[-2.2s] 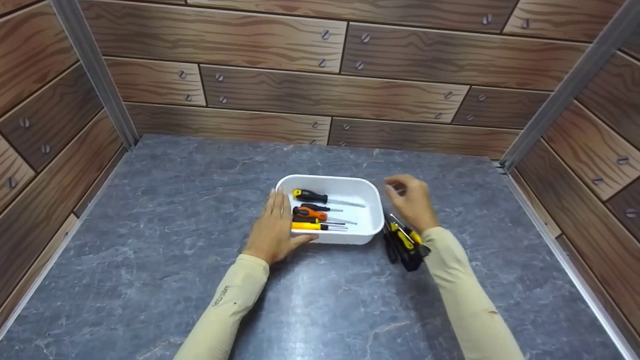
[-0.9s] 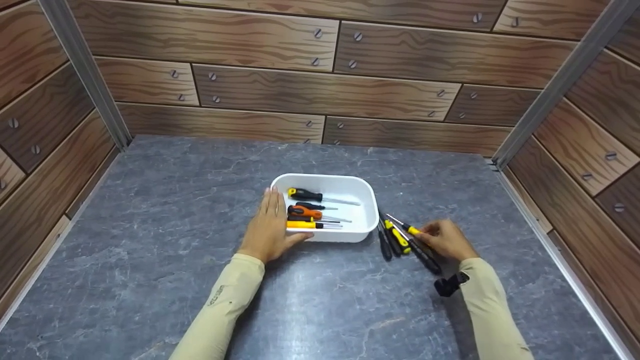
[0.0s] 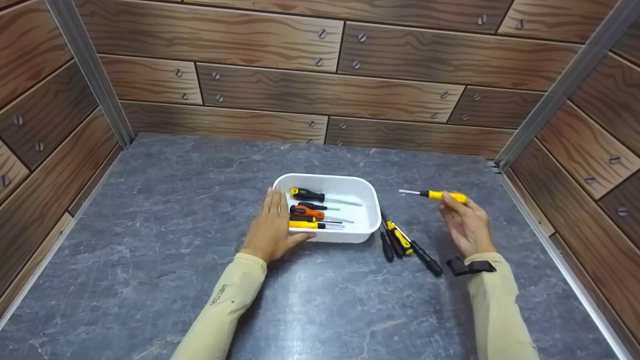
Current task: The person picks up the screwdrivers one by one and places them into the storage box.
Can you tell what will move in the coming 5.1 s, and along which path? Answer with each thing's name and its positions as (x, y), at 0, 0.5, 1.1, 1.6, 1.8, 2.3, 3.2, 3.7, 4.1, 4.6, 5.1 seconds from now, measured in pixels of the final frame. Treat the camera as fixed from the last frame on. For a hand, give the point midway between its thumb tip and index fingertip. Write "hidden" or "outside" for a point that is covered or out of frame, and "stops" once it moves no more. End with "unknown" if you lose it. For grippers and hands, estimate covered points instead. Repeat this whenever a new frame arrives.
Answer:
yellow-handled screwdriver: (438, 195) (413, 176) (336, 183) (306, 213) (303, 218) (300, 222) (298, 222) (308, 223) stops
right hand: (453, 197) (423, 173) (343, 189) (317, 219) (313, 223) (312, 227) (314, 231) (331, 203) (383, 186) (425, 223) (425, 254)

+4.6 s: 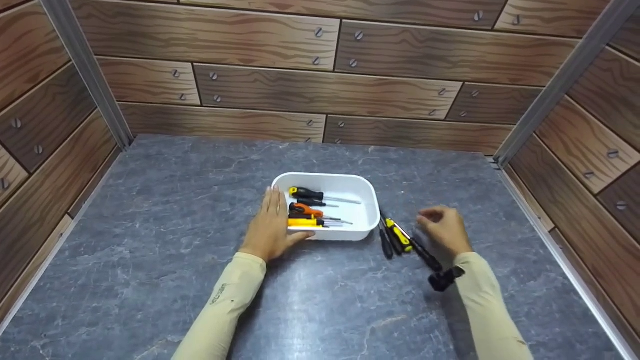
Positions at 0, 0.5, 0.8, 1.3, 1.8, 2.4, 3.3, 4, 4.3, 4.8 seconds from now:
large black screwdriver: (423, 254) (424, 253) (420, 239) (433, 203) (424, 181) (342, 176) (304, 214) stops
right hand: (424, 220) (424, 251) (427, 245) (439, 208) (433, 183) (352, 183) (316, 219) (315, 219) (317, 220) (312, 219)

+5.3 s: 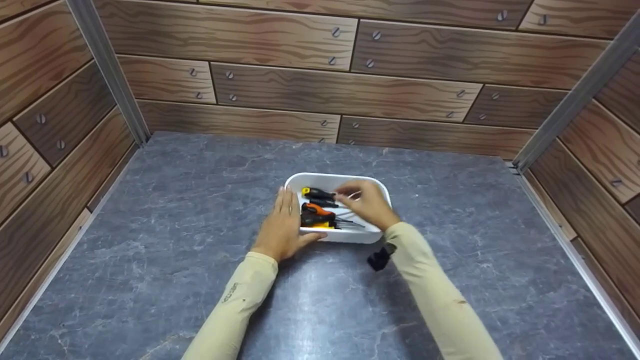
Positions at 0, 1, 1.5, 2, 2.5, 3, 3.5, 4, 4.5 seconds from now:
yellow and black screwdriver: (410, 237) (410, 237) (410, 234) (422, 221) (445, 203) (439, 172) (361, 162) (318, 198) (316, 201)
right hand: (345, 200) (419, 236) (420, 243) (433, 232) (455, 207) (452, 171) (368, 168) (323, 198) (321, 203)

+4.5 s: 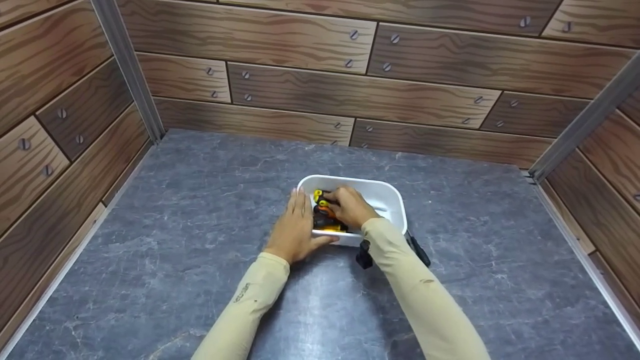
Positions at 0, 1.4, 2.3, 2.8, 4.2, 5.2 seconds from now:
small black screwdriver: (419, 251) hidden (420, 253) (416, 244) (400, 170) (322, 214)
right hand: (333, 206) (404, 185) (427, 247) (429, 254) (406, 174) (333, 218)

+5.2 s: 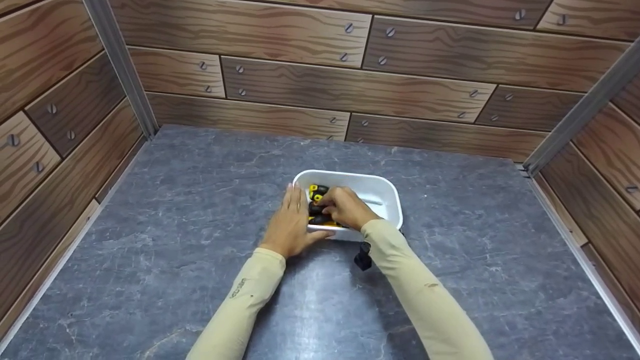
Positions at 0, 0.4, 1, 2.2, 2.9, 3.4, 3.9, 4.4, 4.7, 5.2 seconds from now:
small black screwdriver: (318, 209) (318, 210) (320, 211) (330, 214) stops
small black screwdriver: (406, 248) (406, 248) (406, 248) (406, 248) (406, 248) (405, 248) (407, 237) (433, 214) (438, 202) (417, 178)
right hand: (329, 212) (330, 213) (332, 214) (346, 205) (425, 197) (413, 238) (417, 245) (440, 221) (443, 207) (422, 184)

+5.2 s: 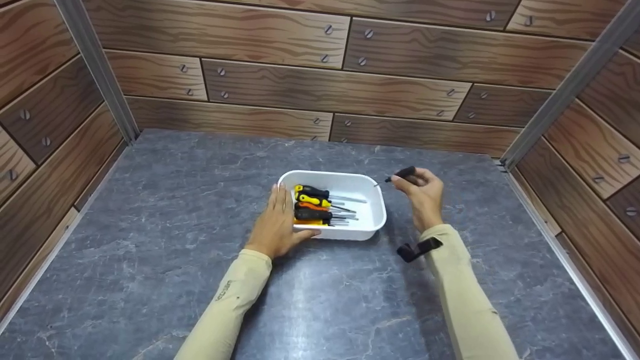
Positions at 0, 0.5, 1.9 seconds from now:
small black screwdriver: (399, 175) (348, 173) (306, 204)
right hand: (404, 181) (353, 179) (321, 207)

